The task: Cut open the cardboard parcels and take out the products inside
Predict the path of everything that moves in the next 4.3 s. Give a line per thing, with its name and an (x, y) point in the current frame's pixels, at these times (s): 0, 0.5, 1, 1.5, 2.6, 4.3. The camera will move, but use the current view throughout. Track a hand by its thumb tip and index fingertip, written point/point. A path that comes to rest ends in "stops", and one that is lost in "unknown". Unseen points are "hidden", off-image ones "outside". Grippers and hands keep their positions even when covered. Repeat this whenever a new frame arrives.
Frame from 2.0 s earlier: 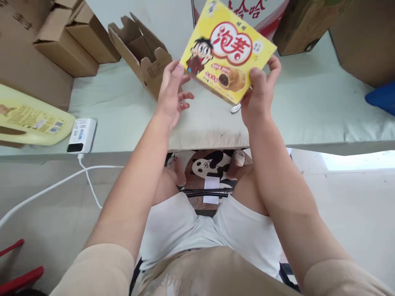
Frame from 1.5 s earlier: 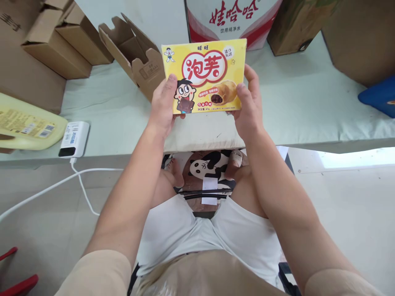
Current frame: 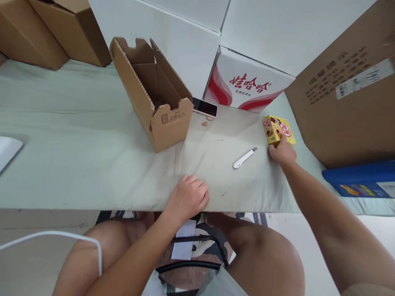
yellow puff snack box: (278, 130) (271, 109) (271, 109) hidden hidden hidden
open brown cardboard box: (154, 95) (154, 95) (149, 101) (270, 114) (288, 98) (288, 98)
brown cardboard parcel: (77, 31) (77, 31) (77, 31) (77, 31) (77, 31) (49, 52)
left hand: (205, 189)/(202, 196) (203, 192)/(198, 203) (199, 212)/(194, 224) (199, 215)/(189, 230) (201, 199)/(196, 204) (181, 225)/(182, 218)
right hand: (269, 147)/(283, 136) (261, 132)/(263, 120) (165, 134)/(160, 110) (289, 157)/(311, 163) (274, 117)/(295, 100) (59, 74)/(55, 46)

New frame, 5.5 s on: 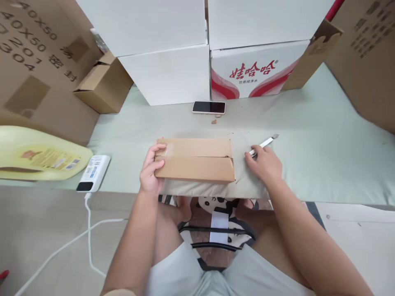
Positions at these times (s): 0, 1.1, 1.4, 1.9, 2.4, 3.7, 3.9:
brown cardboard parcel: (195, 160) (235, 166) (224, 163) (219, 163) (219, 162) (224, 163) (224, 163)
white utility knife: (264, 145) (266, 153) (267, 159) (253, 167) stops
left hand: (162, 162)/(163, 148) (203, 166)/(203, 152) (200, 167)/(203, 152) (198, 168)/(203, 155) stops

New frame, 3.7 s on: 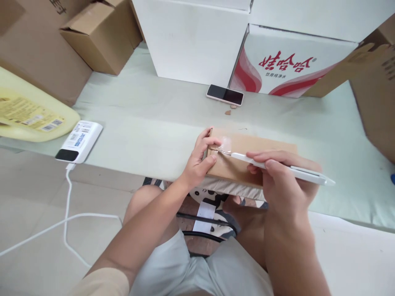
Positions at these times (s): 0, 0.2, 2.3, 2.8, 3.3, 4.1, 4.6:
brown cardboard parcel: (248, 158) (248, 158) (256, 164) (252, 166) (254, 172) (268, 186) (257, 176)
white utility knife: (281, 168) (284, 169) (384, 189) (328, 166) (300, 154) stops
yellow WATER product box: hidden hidden hidden (239, 173) (239, 173) (239, 173) (247, 176)
left hand: (218, 157)/(220, 144) (219, 157)/(221, 145) (211, 152)/(219, 143) (218, 143)/(201, 145) (207, 157)/(213, 166) (279, 180)/(278, 171) (241, 186)/(255, 167)
right hand: (262, 161)/(253, 164) (266, 163)/(258, 165) (364, 183)/(362, 178) (292, 157)/(290, 153) unknown

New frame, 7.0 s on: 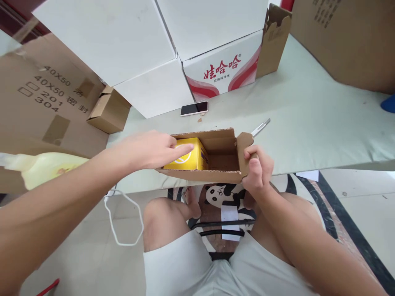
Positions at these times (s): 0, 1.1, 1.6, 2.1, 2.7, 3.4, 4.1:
brown cardboard parcel: (207, 156) (180, 119) (164, 113) stops
yellow WATER product box: (186, 155) (170, 110) (184, 133) (204, 165) (205, 146) (191, 112) (268, 114)
left hand: (191, 150)/(168, 164) (166, 104)/(155, 99) unknown
right hand: (252, 157)/(243, 163) (188, 141)/(195, 129) (182, 144)/(184, 133) unknown

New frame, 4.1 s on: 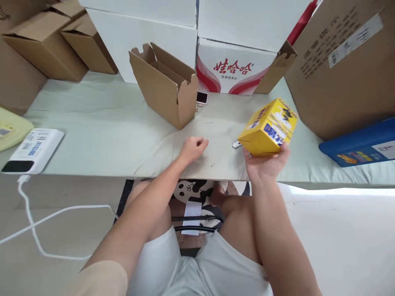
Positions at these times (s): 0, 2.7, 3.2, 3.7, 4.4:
yellow WATER product box: (268, 128) (229, 87) stops
left hand: (208, 139)/(198, 147) (183, 134)/(171, 142) (186, 136)/(176, 146) (186, 137)/(178, 148) (189, 137)/(176, 144)

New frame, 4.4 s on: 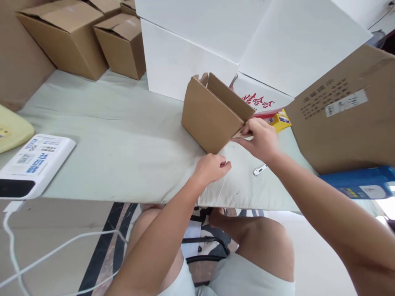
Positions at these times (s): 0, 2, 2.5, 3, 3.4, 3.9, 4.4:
brown cardboard parcel: (215, 113) hidden (246, 114) stops
brown cardboard parcel: (122, 45) (122, 45) (122, 45) (122, 45) (118, 46) (110, 98) (226, 152)
left hand: (228, 163)/(217, 170) (231, 166)/(223, 170) (223, 165)/(213, 171) (198, 156)/(182, 163) (177, 151)/(162, 152) (92, 132)/(96, 136) (202, 142)/(203, 130)

